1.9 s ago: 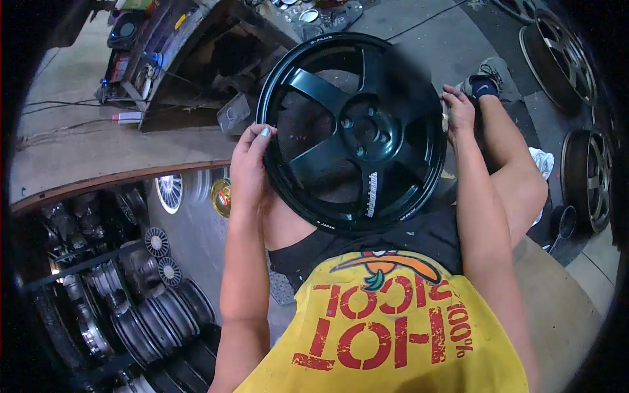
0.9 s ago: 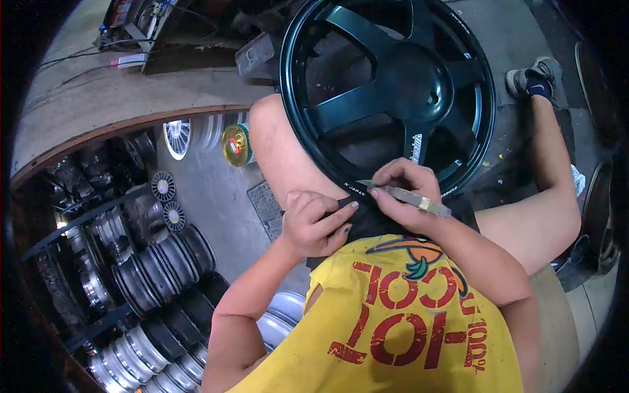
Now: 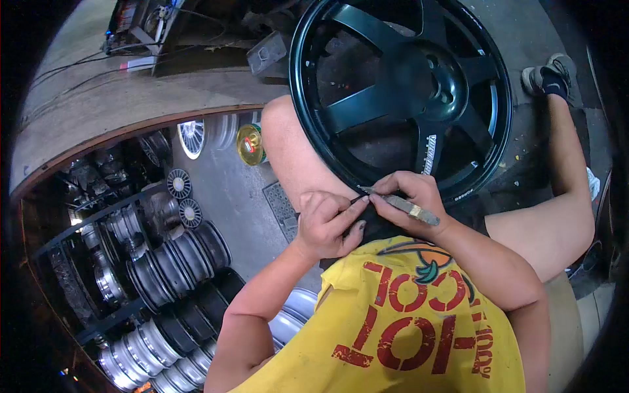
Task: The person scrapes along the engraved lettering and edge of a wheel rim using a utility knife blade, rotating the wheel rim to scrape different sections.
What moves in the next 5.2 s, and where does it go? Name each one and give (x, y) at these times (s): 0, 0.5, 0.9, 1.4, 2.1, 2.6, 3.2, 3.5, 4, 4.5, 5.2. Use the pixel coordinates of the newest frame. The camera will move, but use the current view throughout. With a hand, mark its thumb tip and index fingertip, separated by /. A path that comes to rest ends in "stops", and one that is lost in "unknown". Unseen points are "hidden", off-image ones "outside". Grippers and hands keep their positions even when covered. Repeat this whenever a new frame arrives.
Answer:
utility knife blade with taped grip: (402, 205) (401, 203) (402, 204) (403, 199) (403, 200) (404, 184) (403, 203) stops
right hand: (375, 200)/(383, 192) (374, 198)/(383, 192) (374, 198)/(381, 193) (374, 195)/(381, 190) (376, 195)/(381, 189) (374, 187)/(376, 181) (371, 196)/(373, 187) stops

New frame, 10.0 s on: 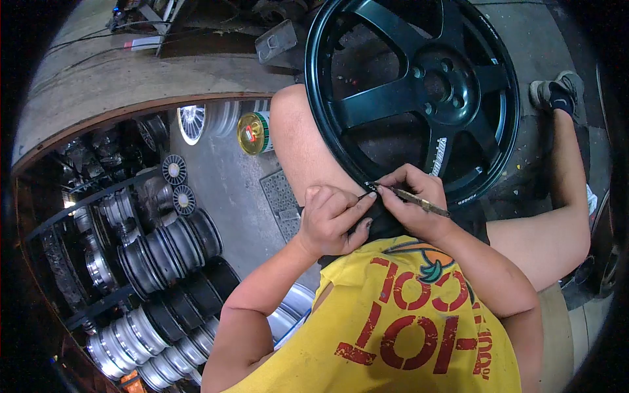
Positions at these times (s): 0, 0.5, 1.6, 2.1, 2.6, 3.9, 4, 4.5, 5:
dark teal six-spoke wheel rim: (421, 89) (421, 89) (435, 94) (443, 96) (433, 94) (428, 97) stops
utility knife blade with taped grip: (413, 198) (413, 197) (529, 169) (454, 187) (424, 190) (412, 194) stops
left hand: (364, 222)/(371, 197) (364, 221)/(372, 198) (374, 212)/(358, 164) (395, 243)/(407, 215) (368, 214)/(366, 186) (361, 217)/(370, 199) stops
right hand: (381, 190)/(386, 183) (381, 189)/(386, 182) (509, 145)/(507, 139) (423, 181)/(425, 174) (395, 184)/(399, 175) (384, 189)/(391, 183) stops

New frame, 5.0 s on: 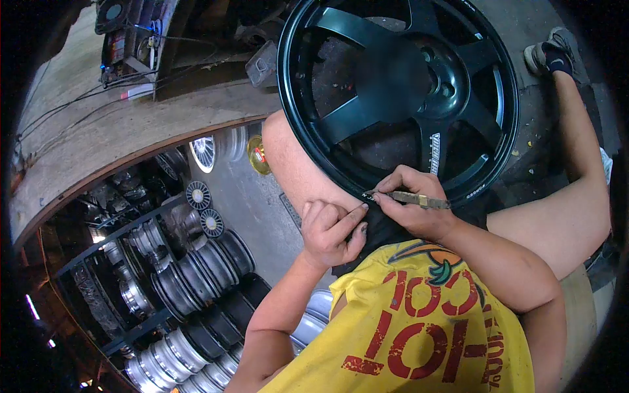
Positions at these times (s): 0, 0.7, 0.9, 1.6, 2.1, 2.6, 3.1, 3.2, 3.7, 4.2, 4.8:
utility knife blade with taped grip: (410, 198) (409, 195) (407, 191) (413, 185) (432, 172) (408, 197) (405, 197) (405, 197) (401, 208) (402, 208) (406, 201)
left hand: (359, 226)/(363, 208) (358, 226)/(363, 209) (357, 227)/(362, 209) (356, 227)/(360, 208) (365, 219)/(364, 195) (338, 207)/(340, 190) stops
right hand: (377, 197)/(384, 190) (377, 195)/(384, 188) (376, 195)/(382, 188) (378, 189)/(383, 183) (395, 170)/(402, 167) (380, 200)/(382, 189) stops

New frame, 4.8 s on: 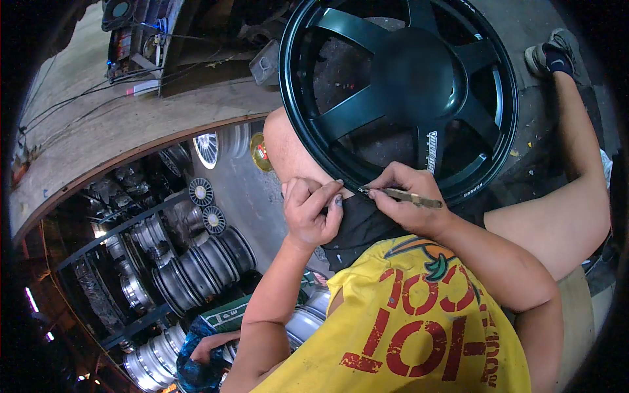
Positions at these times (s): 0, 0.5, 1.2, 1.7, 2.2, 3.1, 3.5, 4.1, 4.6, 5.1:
utility knife blade with taped grip: (402, 196) (401, 198) (400, 199) (400, 203) (401, 200) (423, 183) (405, 193) (402, 190) (401, 194) (537, 139)
left hand: (335, 199)/(337, 184) (334, 198)/(337, 183) (334, 198)/(337, 184) (335, 198)/(338, 183) (334, 197)/(338, 183) (352, 208)/(348, 188) (319, 187)/(318, 172) (319, 188)/(318, 172) (320, 187)/(318, 172) (299, 176)/(294, 158)
right hand: (373, 196)/(376, 187) (372, 195)/(377, 186) (372, 195)/(378, 187) (372, 197)/(377, 188) (372, 195)/(378, 186) (390, 182)/(396, 176) (377, 193)/(383, 185) (374, 192)/(379, 185) (372, 193)/(376, 186) (516, 91)/(501, 81)

